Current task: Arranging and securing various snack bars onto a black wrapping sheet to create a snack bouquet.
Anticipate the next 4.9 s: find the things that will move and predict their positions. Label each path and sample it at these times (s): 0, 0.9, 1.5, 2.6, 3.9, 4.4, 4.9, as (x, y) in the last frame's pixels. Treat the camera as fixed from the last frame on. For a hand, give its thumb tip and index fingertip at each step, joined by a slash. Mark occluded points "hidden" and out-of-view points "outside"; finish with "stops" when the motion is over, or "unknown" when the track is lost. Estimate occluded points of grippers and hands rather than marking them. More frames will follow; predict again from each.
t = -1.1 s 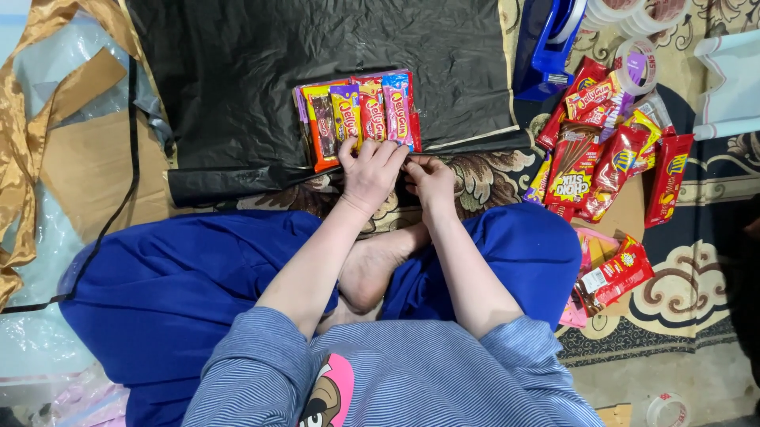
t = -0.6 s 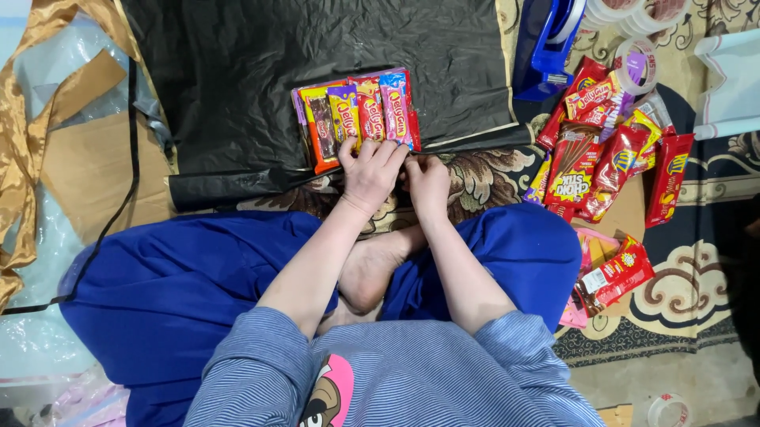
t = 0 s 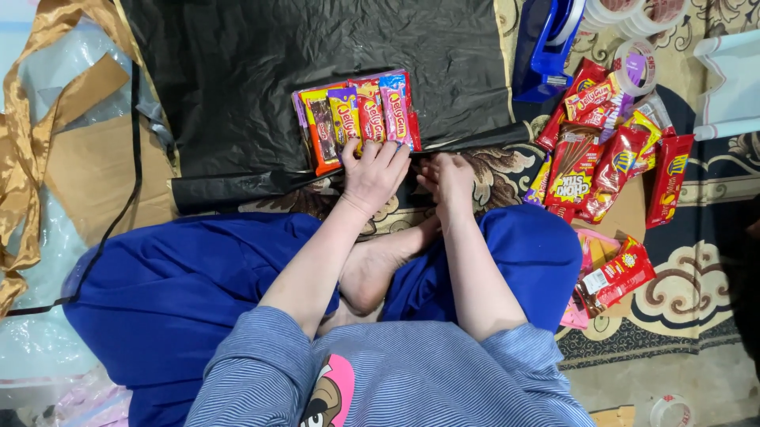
piece of clear tape: hidden hidden hidden (560, 88) (379, 172) (320, 176) (320, 178)
left hand: (407, 153)/(407, 146) (309, 176)/(311, 172) (308, 172)/(313, 167) stops
right hand: (437, 155)/(436, 158) (484, 133)/(483, 133) (517, 124)/(519, 122) (574, 83)/(571, 89) (386, 165)/(385, 162) (321, 177)/(324, 173) (322, 180)/(324, 179)

